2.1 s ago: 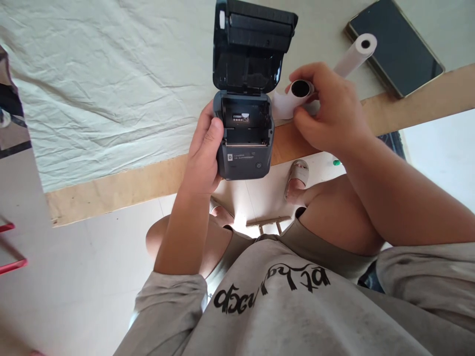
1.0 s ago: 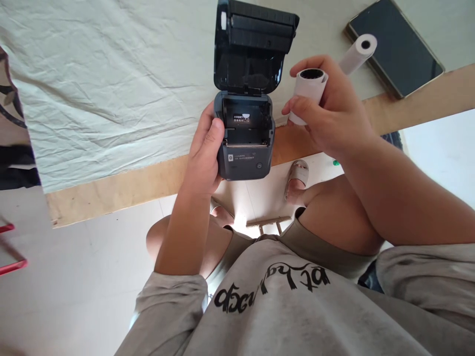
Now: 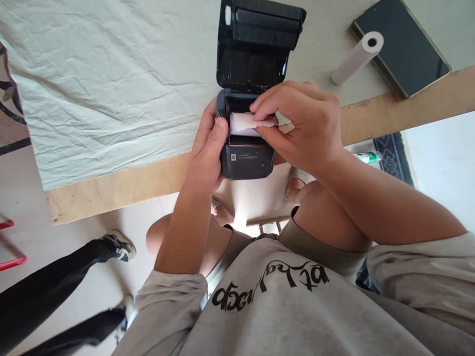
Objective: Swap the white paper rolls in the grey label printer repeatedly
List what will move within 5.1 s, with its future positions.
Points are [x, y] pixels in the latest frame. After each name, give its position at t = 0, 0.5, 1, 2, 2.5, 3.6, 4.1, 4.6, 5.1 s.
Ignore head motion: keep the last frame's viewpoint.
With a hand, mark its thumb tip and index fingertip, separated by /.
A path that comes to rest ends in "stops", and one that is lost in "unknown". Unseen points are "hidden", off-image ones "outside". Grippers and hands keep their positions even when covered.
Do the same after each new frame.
white paper roll with wide black core: [251, 123] [246, 133] [254, 155] [250, 158] [250, 157] [246, 154] [254, 129] [254, 135] [298, 89]
left hand: [222, 119]/[232, 96] [246, 149]/[233, 101] [248, 156]/[234, 106] [243, 135]/[236, 113] [240, 132]/[236, 108] [214, 112]/[231, 108] [229, 111]/[238, 104] [237, 119]/[249, 106] [220, 113]/[231, 98]
right hand: [264, 123]/[262, 124] [262, 153]/[268, 138] [294, 107]/[288, 73] [256, 146]/[255, 89] [256, 146]/[256, 88] [257, 154]/[254, 77] [277, 115]/[281, 83] [272, 124]/[266, 122] [307, 102]/[287, 89]

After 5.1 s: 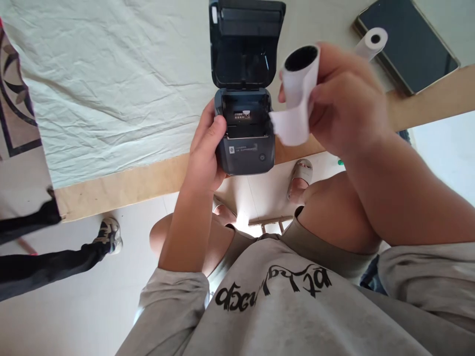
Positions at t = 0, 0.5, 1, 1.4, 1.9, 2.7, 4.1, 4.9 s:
white paper roll with wide black core: [299, 87] [300, 89] [286, 93] stops
white paper roll with narrow core: [369, 46] [369, 46] [369, 46] [357, 55] [339, 66] [252, 110] [251, 159] [252, 156]
left hand: [221, 112]/[232, 97] [219, 109]/[231, 95] [221, 110]/[232, 97] [222, 111]/[232, 94] [225, 109]/[235, 93] [226, 111]/[234, 94] [246, 139]/[236, 110] [243, 133]/[236, 112]
right hand: [308, 100]/[288, 87] [288, 99]/[298, 93] [320, 91]/[320, 42] [344, 78]/[354, 36] [329, 86]/[336, 36] [257, 112]/[257, 110] [266, 143]/[265, 120] [297, 144]/[295, 144]

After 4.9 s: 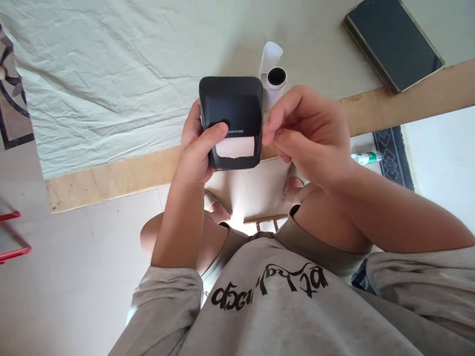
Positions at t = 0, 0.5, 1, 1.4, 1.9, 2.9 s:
grey label printer: [232, 122] [237, 119] [239, 120] [239, 123] [240, 126] [238, 135]
left hand: [227, 124]/[222, 104] [230, 122]/[228, 106] [237, 125]/[229, 106] [241, 130]/[228, 110] [234, 128]/[236, 112] [226, 126]/[229, 114]
right hand: [277, 135]/[273, 133] [319, 157]/[327, 170] [346, 185]/[360, 201] [356, 193]/[370, 214] [378, 180]/[377, 184] [295, 232]/[295, 238]

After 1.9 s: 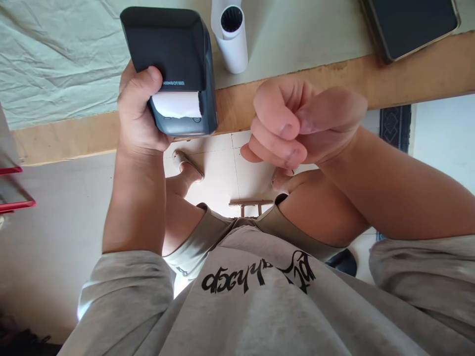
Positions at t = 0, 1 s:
grey label printer: [172, 71] [176, 87]
left hand: [155, 68]/[170, 54] [157, 72]/[159, 55]
right hand: [288, 126]/[294, 137] [224, 201]/[236, 212]

